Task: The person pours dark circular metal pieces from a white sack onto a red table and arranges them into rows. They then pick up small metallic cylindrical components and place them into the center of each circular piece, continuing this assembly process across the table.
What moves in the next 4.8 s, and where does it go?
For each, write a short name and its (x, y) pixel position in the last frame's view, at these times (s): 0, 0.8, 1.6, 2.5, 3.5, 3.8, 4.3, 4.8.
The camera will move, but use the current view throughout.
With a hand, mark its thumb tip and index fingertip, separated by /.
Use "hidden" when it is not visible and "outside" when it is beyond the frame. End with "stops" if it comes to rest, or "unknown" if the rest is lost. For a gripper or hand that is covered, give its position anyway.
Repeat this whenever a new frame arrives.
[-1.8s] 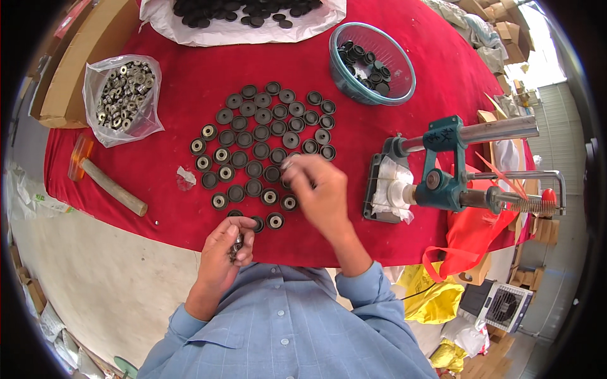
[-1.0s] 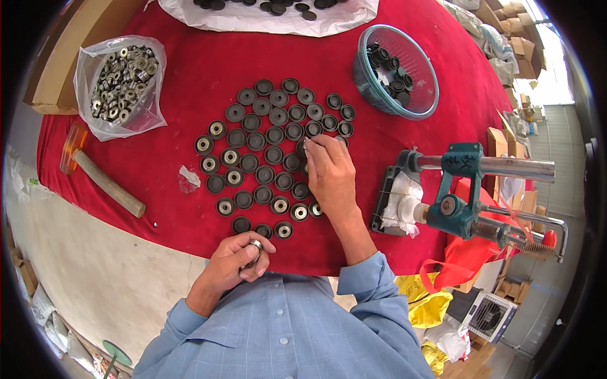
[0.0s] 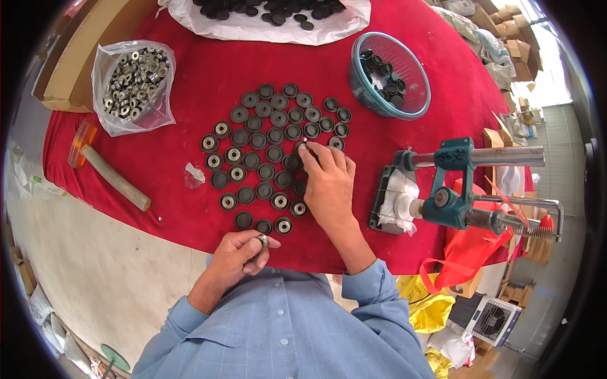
handful of metal bearings: (261, 243) (249, 249) (248, 250) (226, 242) (220, 236) (227, 237) (252, 228) hidden
small metal bearing: hidden hidden hidden (271, 160) (283, 120) stops
small metal bearing: hidden hidden hidden hidden hidden hidden (258, 220) (316, 115)
left hand: (258, 237)/(276, 244) (251, 231)/(269, 233) (246, 228)/(269, 229) (225, 228)/(242, 207) (219, 214)/(237, 204) (226, 214)/(242, 201) (251, 221)/(257, 205) (216, 206)/(230, 210)
right hand: (308, 172)/(303, 152) (346, 151)/(348, 141) (346, 161)/(340, 141) (276, 168)/(272, 156) (294, 144)/(285, 122) (290, 150)/(281, 130) (266, 213)/(262, 207) (320, 119)/(320, 112)

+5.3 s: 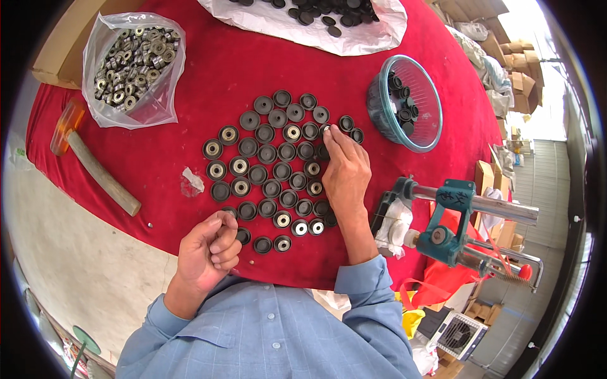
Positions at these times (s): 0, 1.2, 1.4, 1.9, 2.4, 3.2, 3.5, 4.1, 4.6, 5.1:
small metal bearing: hidden (319, 144) (325, 116) stops
small metal bearing: hidden (218, 216) (224, 220) (222, 220) (222, 222) (245, 110) (249, 118) (247, 118) (249, 122) (252, 127)
left hand: (213, 218)/(230, 224) (223, 224)/(224, 198) (219, 218)/(224, 206) (218, 219)/(222, 211) (218, 223)/(221, 212) (239, 113)/(243, 102) (240, 125)/(246, 116) (234, 144)/(245, 122) (235, 137)/(243, 117) (157, 48)/(146, 38)
right hand: (332, 151)/(327, 132) (307, 158)/(315, 147) (325, 120)/(332, 113) (320, 119)/(324, 114) (325, 132)/(323, 113) (345, 169)/(345, 156) (345, 173)/(345, 161) (343, 170)/(345, 160) stops

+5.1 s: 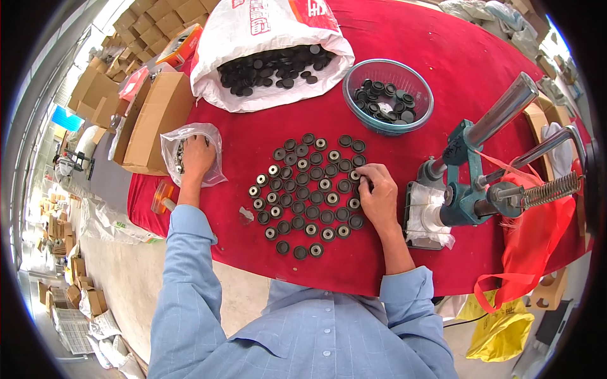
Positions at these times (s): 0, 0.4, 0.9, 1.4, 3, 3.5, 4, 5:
small metal bearing: hidden hidden hidden hidden hidden (285, 223) (305, 176) (311, 150)
small metal bearing: hidden hidden hidden hidden hidden hidden (274, 230) (253, 219)
left hand: (211, 141)/(202, 136) (207, 132)/(202, 134) (198, 127)/(194, 130) (195, 125)/(191, 133) (170, 146)/(168, 150) (275, 222)/(287, 211) (270, 223)/(285, 215) (250, 220)/(257, 220)

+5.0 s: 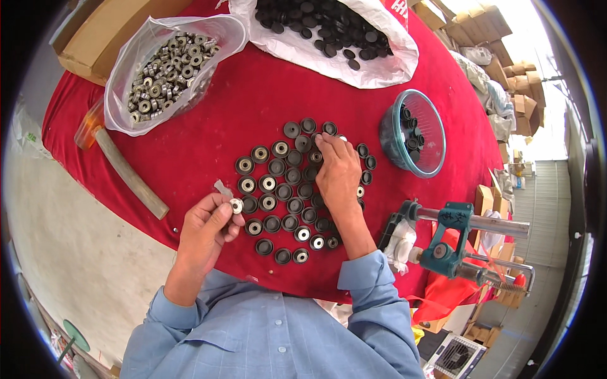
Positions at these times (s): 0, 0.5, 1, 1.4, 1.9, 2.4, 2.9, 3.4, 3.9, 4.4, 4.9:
small metal bearing: (235, 206) (263, 193) (307, 140) (301, 142) stops
small metal bearing: hidden hidden (240, 178) (229, 168) (287, 124) (292, 125) (287, 128) stops
black round cap: (346, 236) (346, 236) (346, 236) (346, 236) (346, 236) (346, 236) (346, 236) (344, 239) (338, 242) (332, 243) (328, 246)
black round cap: (264, 247) (264, 247) (264, 247) (264, 247) (264, 247) (264, 247) (264, 247) (264, 247) (257, 245) (270, 250) (300, 253)
left hand: (225, 203)/(232, 204) (254, 191)/(256, 189) (244, 176)/(251, 162) (230, 167)/(237, 159) (280, 129)/(286, 118) (283, 137)/(292, 126) (276, 147)/(286, 127) (257, 197)/(270, 183) (254, 245)/(256, 232) (265, 250)/(270, 241) (290, 258)/(300, 253)
right hand: (325, 156)/(320, 137) (302, 184)/(301, 169) (308, 145)/(308, 137) (304, 157)/(302, 142) (334, 167)/(332, 147) (368, 206)/(368, 195) (358, 230)/(360, 219) (339, 237)/(347, 227) (334, 239)/(339, 232) (330, 245)/(332, 236) (325, 258)/(328, 242)

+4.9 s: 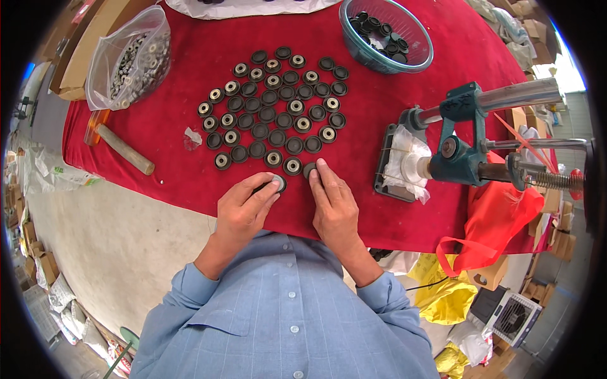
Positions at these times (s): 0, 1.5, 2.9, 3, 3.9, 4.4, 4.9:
black round cap: (258, 189) (255, 192) (204, 155) (205, 156) (224, 161) stops
black round cap: (313, 144) (300, 159) (282, 168) stops
black round cap: (294, 145) (294, 145) (297, 144) (297, 144) (271, 152) (271, 158) (269, 162)
left hand: (274, 193)/(277, 182) (271, 214)/(283, 192) (213, 160)/(212, 143) (214, 161)/(213, 144) (226, 174)/(229, 163) (232, 173)/(228, 157) (246, 169)/(241, 152)
right hand: (319, 191)/(315, 170) (304, 163)/(305, 152) (297, 150)/(300, 135) (297, 148)/(301, 134) (281, 161)/(279, 150) (283, 184)/(278, 163) (287, 171)/(282, 153)

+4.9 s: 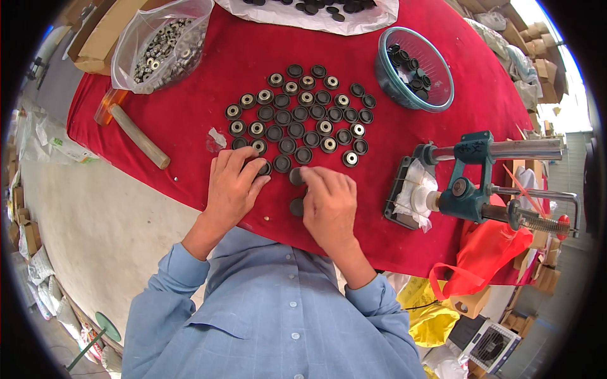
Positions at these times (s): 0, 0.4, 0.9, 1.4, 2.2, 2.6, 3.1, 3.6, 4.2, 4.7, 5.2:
black round cap: (240, 144) (223, 142) (246, 143) (257, 146) stops
black round cap: (303, 155) (304, 155) (304, 156) (304, 158) (350, 158) stops
black round cap: (263, 167) (237, 146) (237, 146) (237, 146) (237, 146) (237, 146) (236, 146) (223, 136) (226, 128) (235, 129) (240, 126)
black round cap: (360, 147) (360, 147) (360, 147) (360, 147) (360, 147) (361, 146) (362, 148) (328, 141) stops
left hand: (264, 180)/(263, 162) (230, 146)/(226, 130) (251, 155)/(256, 140) (251, 166)/(259, 146) (250, 167)/(259, 146) (228, 151)/(226, 137) (236, 154)/(231, 139) (222, 142)/(222, 125) (225, 133)/(228, 119) (233, 140)/(243, 124) (235, 142)/(242, 124)
right hand: (305, 188)/(304, 170) (300, 161)/(311, 149) (300, 163)/(309, 150) (299, 164)/(307, 150) (350, 172)/(351, 158) (362, 163)/(365, 147) (358, 149)/(366, 139) (329, 148)/(331, 144) (329, 157)/(329, 145) (317, 165)/(319, 151) (275, 174)/(283, 163)

